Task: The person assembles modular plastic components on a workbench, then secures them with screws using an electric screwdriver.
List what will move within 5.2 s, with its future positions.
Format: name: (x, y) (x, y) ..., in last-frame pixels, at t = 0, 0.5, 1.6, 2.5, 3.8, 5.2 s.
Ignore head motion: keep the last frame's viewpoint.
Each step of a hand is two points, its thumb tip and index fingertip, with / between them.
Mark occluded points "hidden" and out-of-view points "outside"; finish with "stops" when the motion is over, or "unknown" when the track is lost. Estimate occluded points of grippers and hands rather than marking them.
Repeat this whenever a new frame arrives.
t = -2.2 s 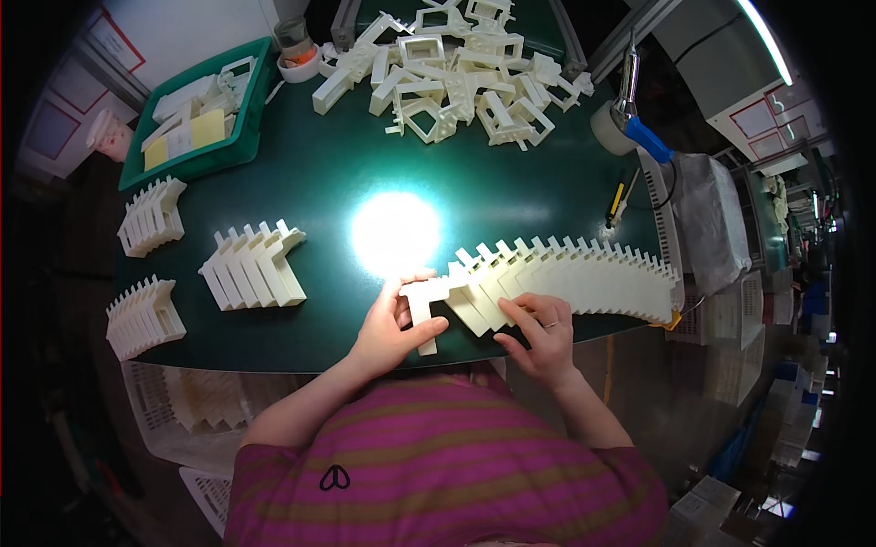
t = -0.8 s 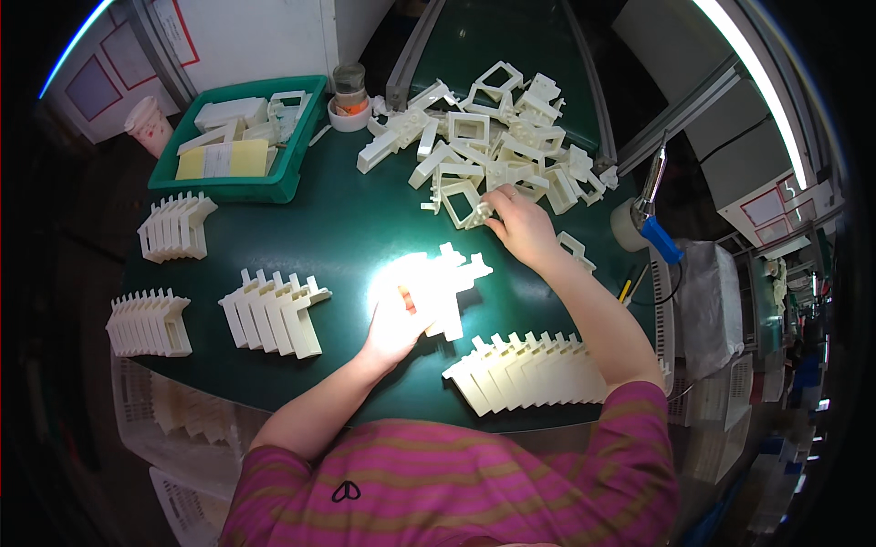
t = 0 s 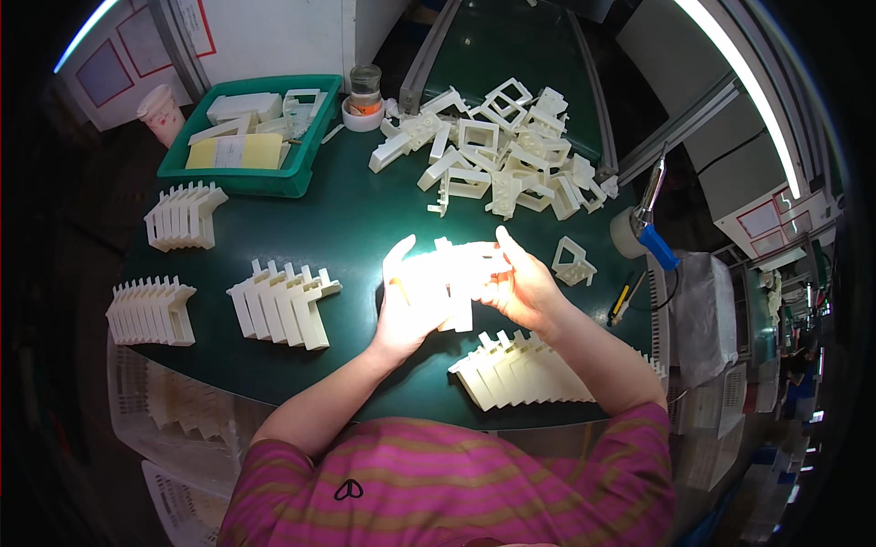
white plastic bracket: (424, 287) (406, 301) (351, 320) (333, 272) hidden hidden
white plastic bracket: (450, 284) (433, 294) (372, 319) (348, 273) hidden hidden
white plastic bracket: (476, 271) (452, 292) (385, 321) (366, 274) hidden hidden
white plastic bracket: (574, 263) (574, 263) (574, 263) (574, 263) (457, 259) (459, 278)
white plastic bracket: (504, 193) (504, 193) (504, 193) (504, 193) (502, 256) (485, 271)
left hand: (456, 304)/(414, 241) (439, 317)/(397, 252) (248, 311)/(232, 285) (231, 290)/(205, 262) (472, 268)/(456, 233) (484, 301)/(459, 245)
right hand: (500, 230)/(470, 247) (492, 329)/(506, 287) (398, 365)/(393, 361) (443, 336)/(452, 284) (525, 240)/(520, 230) (490, 312)/(489, 296)

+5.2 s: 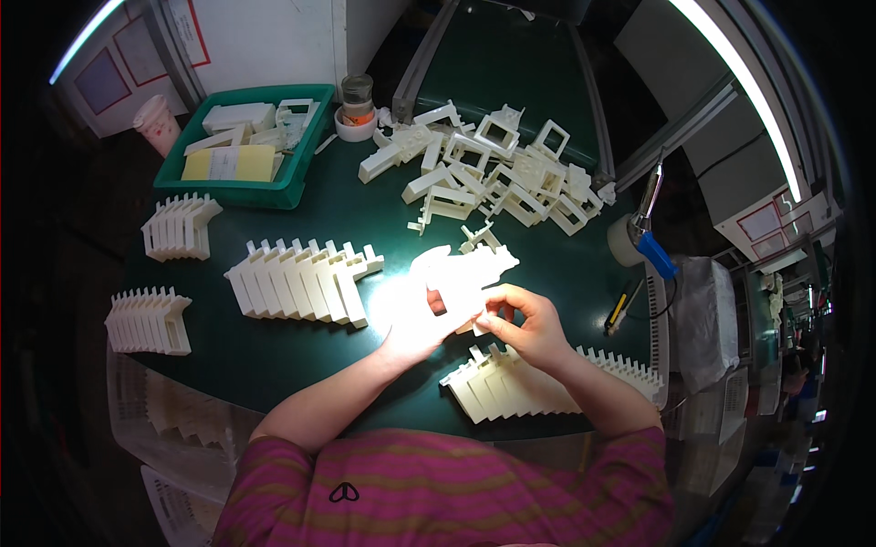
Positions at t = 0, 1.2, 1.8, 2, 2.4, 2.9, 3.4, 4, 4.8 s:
white plastic bracket: (449, 287) (432, 396) (432, 396) (432, 396) (432, 396) (432, 396) (432, 396) hidden hidden
white plastic bracket: (475, 280) (448, 391) (448, 391) (448, 391) (448, 391) (448, 391) (448, 391) hidden hidden
white plastic bracket: (480, 241) (480, 241) (442, 270) (442, 272) (433, 274) (444, 292) (401, 304) (401, 396) (400, 405)
white plastic bracket: (448, 205) (448, 205) (448, 205) (449, 201) (491, 213) (469, 283) (422, 301) (416, 398) (416, 398)
left hand: (474, 310)/(449, 254) (415, 382)/(412, 343) (458, 303)/(422, 244) (455, 301)/(426, 246) (448, 306)/(410, 250) (461, 316)/(438, 265) (419, 335)/(386, 266) (394, 405)/(383, 365) (380, 380)/(381, 328)
right hand: (480, 322)/(480, 305) (522, 323)/(517, 316) (469, 282)/(462, 284) (478, 208)/(480, 193) (489, 220)/(489, 216) (469, 295)/(461, 291) (486, 307)/(477, 298) (489, 364)/(481, 364) (443, 185)/(434, 170)

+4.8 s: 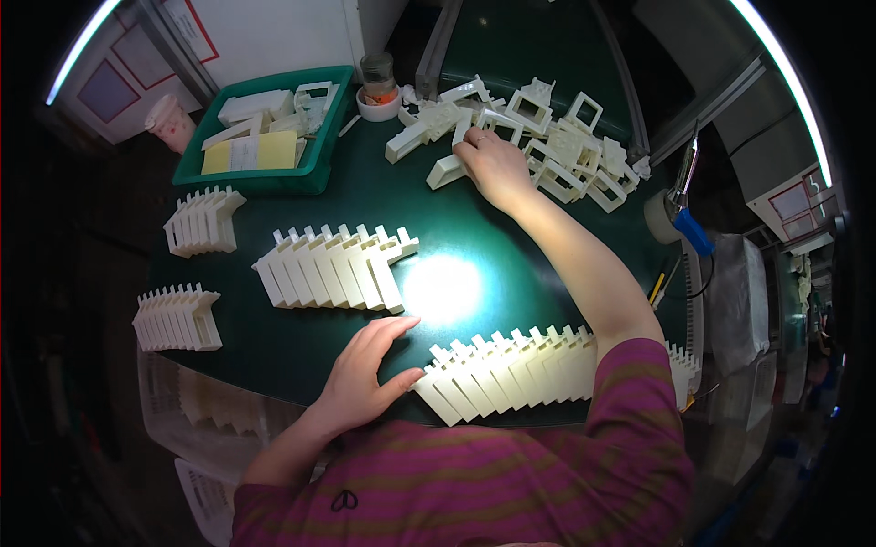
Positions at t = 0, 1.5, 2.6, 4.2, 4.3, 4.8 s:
row of nested white plastic brackets: (333, 271) (333, 271) (333, 271) (361, 248) (364, 249) (359, 255)
white plastic bracket: (449, 170) (444, 256) (329, 216) (273, 259) (277, 258) (273, 278)
white plastic bracket: hidden (477, 240) (354, 209) (288, 250) (293, 249) (289, 270)
white plastic bracket: (408, 141) (408, 141) (412, 130) (433, 245) stops
left hand: (414, 373)/(413, 319) (465, 272)/(443, 213) (321, 219)/(323, 202) (285, 252)/(255, 243) (289, 255)/(260, 245) (269, 266)/(258, 258)
right hand: (471, 163)/(460, 148) (478, 266)/(464, 249) (422, 185)/(429, 162) (442, 279)/(446, 264) (446, 280)/(452, 266) (449, 290)/(449, 270)

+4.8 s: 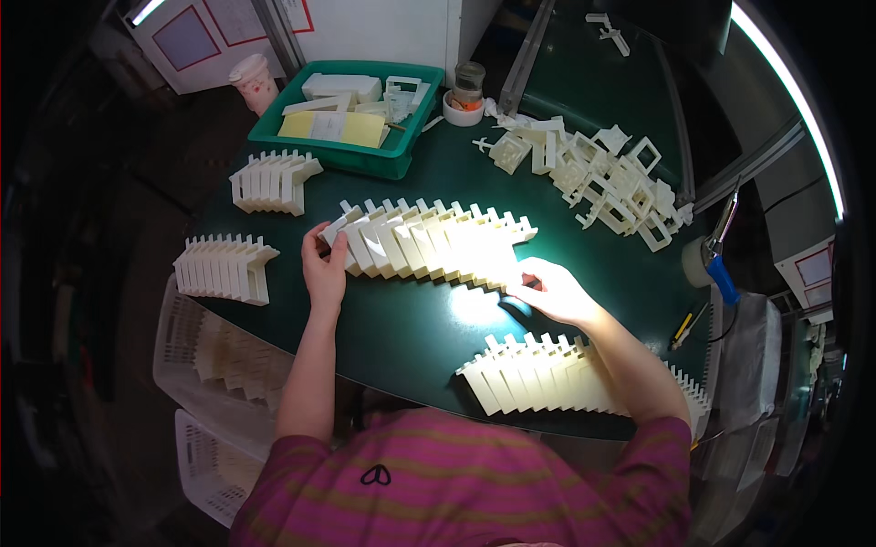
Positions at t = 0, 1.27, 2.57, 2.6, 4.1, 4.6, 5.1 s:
row of nested white plastic brackets: (427, 245) (452, 248) stops
white plastic bracket: (509, 152) (446, 167) (487, 207) (488, 207) (494, 236) (500, 256) (504, 265)
white plastic bracket: hidden hidden (521, 205) (517, 204) (520, 233) (526, 260) (526, 275)
white plastic bracket: hidden hidden hidden hidden (545, 239) (550, 265) (547, 283)
left hand: (343, 234)/(331, 225) (468, 196)/(456, 149) (506, 222)/(489, 178) (506, 222)/(488, 178) (527, 265)/(498, 196) (545, 297)/(514, 201) (534, 316)/(519, 218)
right hand: (510, 290)/(511, 274) (512, 127)/(511, 125) (515, 220)/(510, 198) (514, 219)/(510, 199) (541, 306)/(536, 300) (582, 251)/(587, 242) (578, 225)/(580, 229)

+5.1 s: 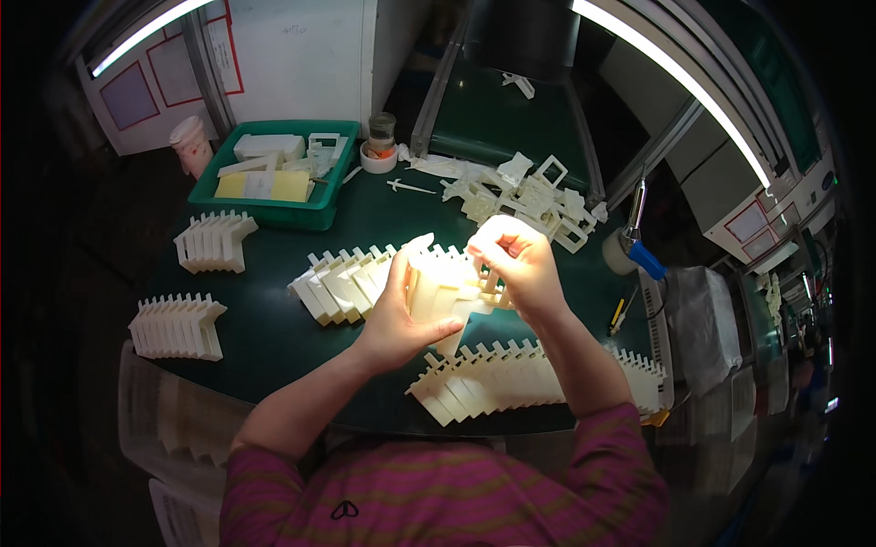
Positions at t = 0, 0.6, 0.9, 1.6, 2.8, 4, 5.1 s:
row of nested white plastic brackets: (376, 283) (376, 283) (382, 284) (351, 286) (337, 293) (358, 287) (431, 273)
white plastic bracket: (426, 291) (253, 324) (247, 304) (265, 295) (269, 310) hidden hidden
white plastic bracket: (443, 293) (264, 314) (259, 295) (280, 289) (282, 302) hidden hidden
white plastic bracket: (463, 295) (277, 307) (272, 287) (295, 286) (297, 296) hidden hidden
left hand: (458, 326)/(428, 246) (270, 314)/(227, 305) (270, 295)/(232, 294) (324, 309)/(310, 275) (338, 332)/(326, 300) (316, 306)/(288, 268) (341, 284)/(333, 265)
right hand: (480, 240)/(482, 243) (488, 266)/(481, 276) (461, 297)/(461, 296) (418, 296)/(412, 279) (338, 314)/(323, 275) (469, 284)/(476, 262) (521, 292)/(521, 283)

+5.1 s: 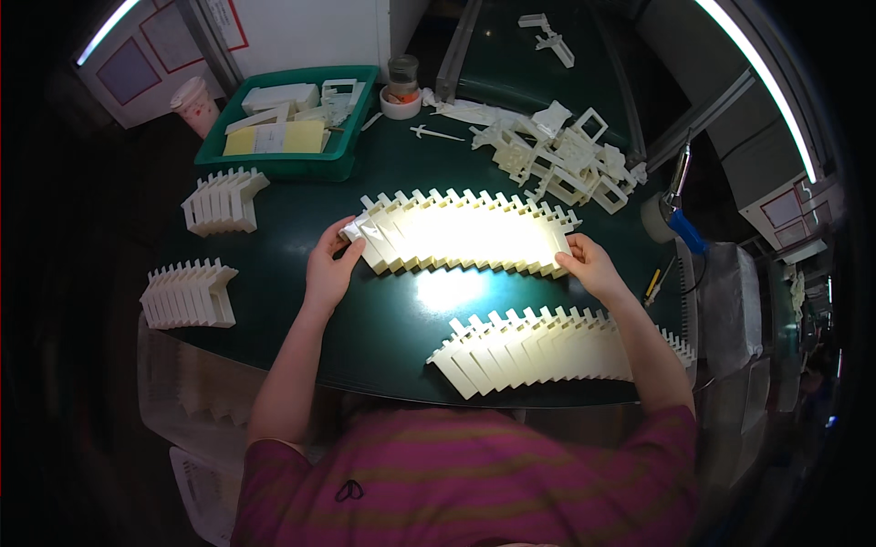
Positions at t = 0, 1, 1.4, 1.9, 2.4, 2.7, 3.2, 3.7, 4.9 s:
row of nested white plastic brackets: (461, 235) (515, 225) stops
white plastic bracket: (504, 144) (451, 100) (414, 168) (425, 164) (452, 196) (450, 198) (435, 189) (440, 200) (428, 284)
white plastic bracket: hidden hidden hidden (466, 177) (479, 191) (479, 194) (457, 180) (465, 196) (449, 280)
white plastic bracket: hidden hidden hidden hidden hidden (533, 131) (526, 117) (493, 200) (471, 285)
left hand: (360, 241)/(352, 219) (407, 159)/(397, 136) (414, 163)/(414, 155) (453, 192)/(417, 127) (475, 224)/(453, 163) (475, 226)/(455, 164) (450, 199)/(435, 160) (454, 208)/(436, 163) (457, 301)/(424, 231)
right hand: (557, 255)/(557, 245) (461, 115)/(461, 120) (468, 161)/(460, 148) (477, 152)/(461, 151) (516, 130)/(524, 109) (526, 132)/(522, 116) (527, 109)/(527, 110) (491, 245)/(480, 227) (539, 207)/(544, 209)

